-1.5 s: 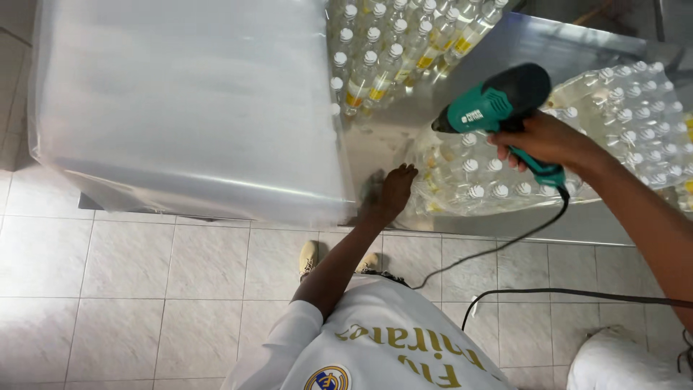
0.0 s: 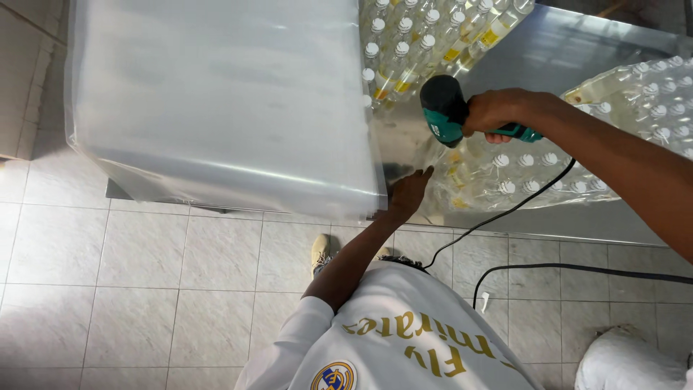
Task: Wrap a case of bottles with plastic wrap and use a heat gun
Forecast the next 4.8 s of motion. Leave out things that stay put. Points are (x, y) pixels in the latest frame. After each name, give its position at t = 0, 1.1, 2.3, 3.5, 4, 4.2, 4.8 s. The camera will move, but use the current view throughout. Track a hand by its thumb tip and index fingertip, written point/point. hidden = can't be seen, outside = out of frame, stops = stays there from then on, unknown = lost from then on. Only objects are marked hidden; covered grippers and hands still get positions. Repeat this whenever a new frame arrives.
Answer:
green and black heat gun: (447, 112) (524, 135) (419, 204) (423, 229) (428, 207) stops
left hand: (416, 185)/(433, 169) (452, 146)/(453, 141) (488, 137)/(486, 129) (493, 132)/(492, 123) (494, 131)/(498, 123) (499, 134)/(503, 129) (590, 51)/(601, 54)
right hand: (465, 134)/(487, 140) (528, 170)/(547, 186) (424, 227)/(439, 219) (425, 260)/(444, 244) (430, 239)/(450, 224) (431, 237)/(450, 223) (428, 241)/(447, 228)

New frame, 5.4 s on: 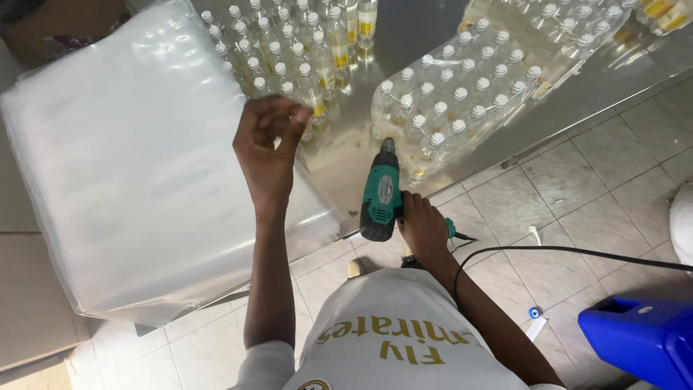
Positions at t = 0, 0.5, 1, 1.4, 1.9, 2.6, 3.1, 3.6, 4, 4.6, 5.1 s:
green and black heat gun: (382, 194) (460, 236) (497, 228) (513, 220) (545, 193) (544, 194) (519, 209) (507, 217) (522, 207) (539, 186) (528, 191)
left hand: (309, 110)/(289, 99) (303, 181)/(293, 170) (349, 195)/(344, 183) (382, 217)/(378, 207) (450, 225)/(448, 219) (449, 242)/(446, 235) (420, 266)/(415, 257) (417, 272)/(413, 263) (421, 271)/(415, 262) (453, 261)/(445, 253) (468, 249)/(461, 242)
right hand: (402, 220)/(408, 197) (472, 254)/(461, 250) (476, 239)/(474, 241) (495, 235)/(494, 236) (530, 210)/(527, 213) (528, 215)/(528, 216) (506, 230)/(511, 231) (500, 234)/(504, 238) (512, 223)/(513, 231) (531, 207)/(531, 211) (528, 206)/(528, 207)

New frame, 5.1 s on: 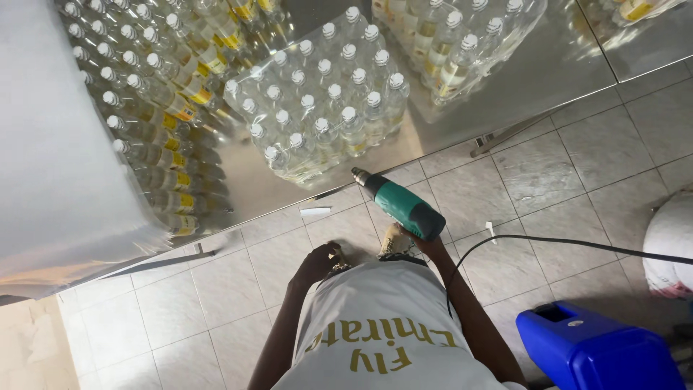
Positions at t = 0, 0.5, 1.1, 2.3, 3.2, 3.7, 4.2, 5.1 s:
green and black heat gun: (402, 207) (437, 190) (446, 180) (479, 155) (393, 211) (360, 223) (282, 236) (272, 234)
left hand: (340, 258)/(340, 248) (348, 255)/(348, 245) (350, 252)/(349, 243) (340, 259)/(337, 250) (335, 269)/(334, 262) (305, 280)/(304, 272) (280, 284)/(280, 276) (247, 262)/(250, 254)
right hand: (395, 224)/(402, 223) (425, 209)/(427, 210) (430, 201)/(435, 207) (459, 177)/(457, 171) (397, 237)/(402, 224) (371, 257)/(372, 243) (303, 254)/(301, 236) (285, 252)/(287, 235)

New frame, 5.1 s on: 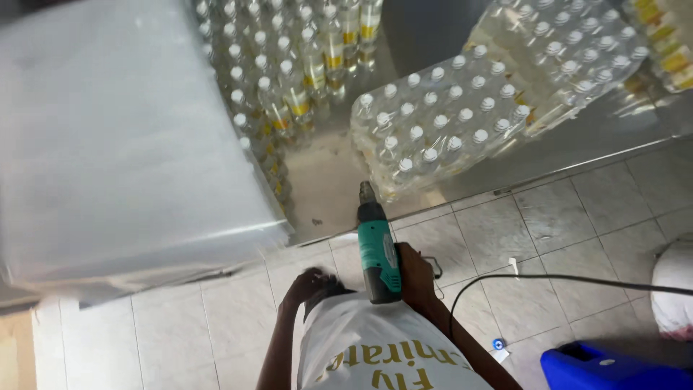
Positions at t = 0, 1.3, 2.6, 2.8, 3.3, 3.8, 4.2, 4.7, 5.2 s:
green and black heat gun: (378, 249) (330, 199) (316, 158) (329, 181) (356, 210) (436, 183) (468, 224) (583, 196) (621, 142)
left hand: (323, 279)/(323, 271) (257, 258)/(276, 266) (253, 268)/(265, 273) (254, 271)/(265, 275) (256, 270)/(267, 278) (254, 274)/(267, 276) (266, 279)/(274, 274) (258, 266)/(274, 264) (258, 264)/(277, 261)
right hand: (391, 268)/(395, 251) (322, 220)/(338, 216) (313, 188)/(321, 185) (322, 206)/(332, 207) (349, 231)/(361, 234) (408, 198)/(408, 200) (443, 250)/(445, 235) (548, 218)/(548, 217) (588, 171)/(581, 166)

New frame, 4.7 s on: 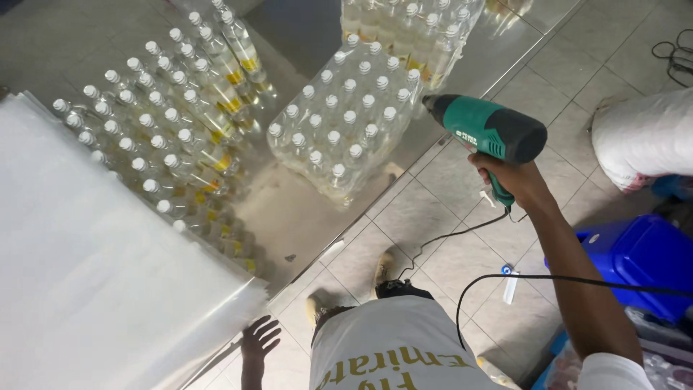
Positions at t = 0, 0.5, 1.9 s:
green and black heat gun: (486, 128) (491, 69) (443, 173)
left hand: (253, 327)/(268, 317) (252, 326)/(269, 313) (320, 278)/(347, 273)
right hand: (469, 160)/(470, 158) (480, 106)/(473, 103) (447, 194)/(436, 194)

